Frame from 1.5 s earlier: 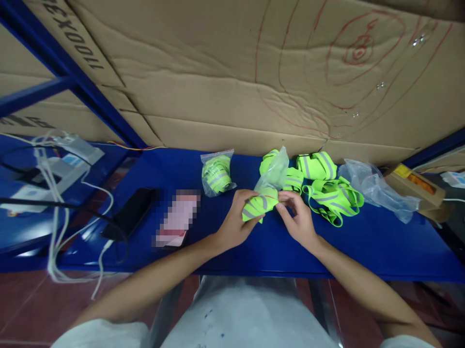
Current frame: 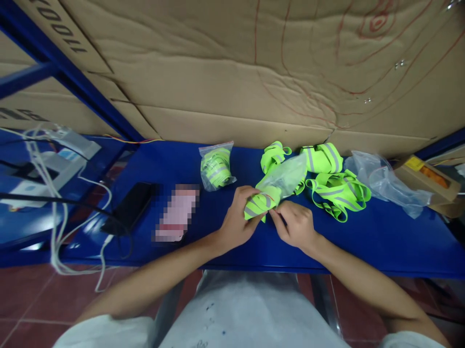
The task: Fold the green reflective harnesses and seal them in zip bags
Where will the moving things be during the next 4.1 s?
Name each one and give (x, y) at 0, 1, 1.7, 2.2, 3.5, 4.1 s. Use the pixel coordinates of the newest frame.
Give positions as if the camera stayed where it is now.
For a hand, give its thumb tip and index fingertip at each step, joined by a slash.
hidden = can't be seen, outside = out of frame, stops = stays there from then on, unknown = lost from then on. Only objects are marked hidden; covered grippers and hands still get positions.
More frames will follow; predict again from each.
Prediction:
folded green reflective harness: (262, 202) (266, 200) (261, 197) (269, 202) (259, 193) (261, 187)
clear zip bag: (284, 178) (282, 177) (262, 167) (271, 168) (246, 175) (255, 170)
left hand: (263, 212)/(259, 193) (250, 212)/(267, 198) (260, 210)/(274, 204) (259, 205)/(240, 170) (269, 197)/(267, 187) (278, 206)/(274, 192)
right hand: (273, 212)/(277, 220) (278, 211)/(277, 212) (274, 205)/(275, 190) (273, 207)/(280, 192) (264, 200)/(269, 191) (266, 196)/(267, 187)

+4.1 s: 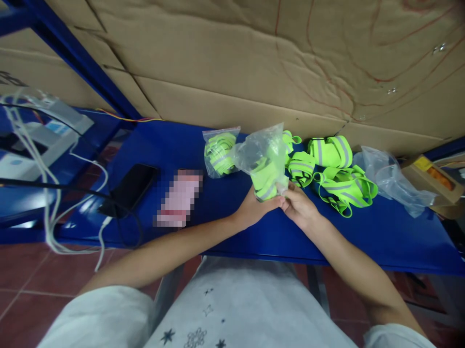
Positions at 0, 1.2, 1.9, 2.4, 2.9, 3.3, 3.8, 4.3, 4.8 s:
folded green reflective harness: (268, 178) (260, 171) (269, 184) (269, 223) (264, 219) (265, 223) (264, 228) (257, 240) (256, 240)
clear zip bag: (263, 159) (261, 173) (272, 187) (269, 218) (263, 215) (264, 219) (262, 222) (262, 233) (260, 234)
left hand: (287, 198)/(281, 183) (274, 195)/(281, 190) (278, 224)/(298, 221) (280, 210)/(278, 196) (265, 186)/(273, 189) (263, 186)/(274, 191) (272, 210)/(274, 194) (275, 228)/(279, 205) (276, 225)/(279, 208)
right hand: (273, 188)/(273, 178) (270, 195)/(273, 181) (282, 187)/(291, 193) (282, 198)/(285, 193) (285, 190)/(288, 193) (290, 192)/(289, 194) (289, 205)/(287, 203) (310, 219)/(301, 207) (295, 214)/(282, 218)

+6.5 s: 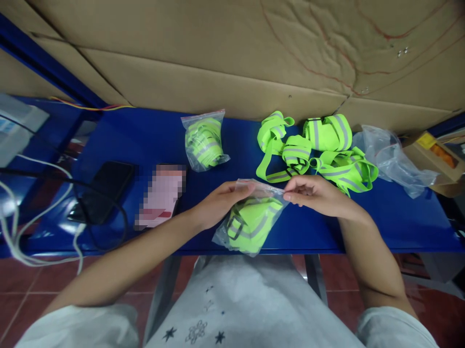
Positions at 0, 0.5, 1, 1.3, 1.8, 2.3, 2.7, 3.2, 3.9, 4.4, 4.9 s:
folded green reflective harness: (251, 223) (252, 222) (251, 222) (252, 222) (252, 221) (254, 224) (254, 228) (256, 233) (258, 238) (258, 242) (257, 247)
clear zip bag: (251, 217) (251, 215) (251, 216) (251, 215) (252, 215) (254, 217) (254, 221) (254, 226) (256, 231) (256, 235) (256, 240)
left hand: (259, 187)/(269, 190) (254, 177)/(267, 186) (255, 181)/(266, 186) (253, 178)/(266, 186) (249, 177)/(264, 185) (254, 183)/(267, 189) (260, 188)/(271, 185) (264, 194)/(275, 187) (276, 223)/(275, 209) (276, 230)/(273, 220) (279, 236)/(269, 227)
right hand: (283, 199)/(286, 200) (283, 199)/(286, 199) (281, 199)/(285, 200) (284, 201)/(288, 201) (281, 198)/(286, 199) (277, 199)/(281, 200) (275, 200)/(280, 201) (272, 203)/(281, 203) (272, 202)/(275, 203) (268, 205)/(271, 205) (264, 208)/(267, 207)

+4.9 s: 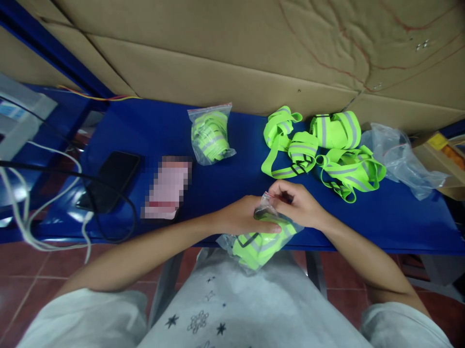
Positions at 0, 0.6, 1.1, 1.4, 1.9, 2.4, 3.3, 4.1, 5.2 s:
folded green reflective harness: (262, 242) (269, 227) (253, 166) (246, 138) (228, 129) (225, 132) stops
clear zip bag: (262, 235) (271, 221) (255, 160) (247, 131) (226, 120) (224, 126) stops
loose green reflective harness: (290, 143) (290, 143) (290, 143) (290, 143) (290, 142) (304, 147) (268, 182) (275, 186) (271, 184)
left hand: (284, 232)/(274, 223) (279, 227)/(280, 195) unknown
right hand: (269, 204)/(272, 203) (283, 186)/(282, 186) (295, 171)/(290, 161) (279, 184)/(272, 176) (290, 163)/(297, 144) (332, 137)/(326, 137) (276, 190)/(279, 167) (280, 191)/(281, 179) (285, 183)/(270, 173)

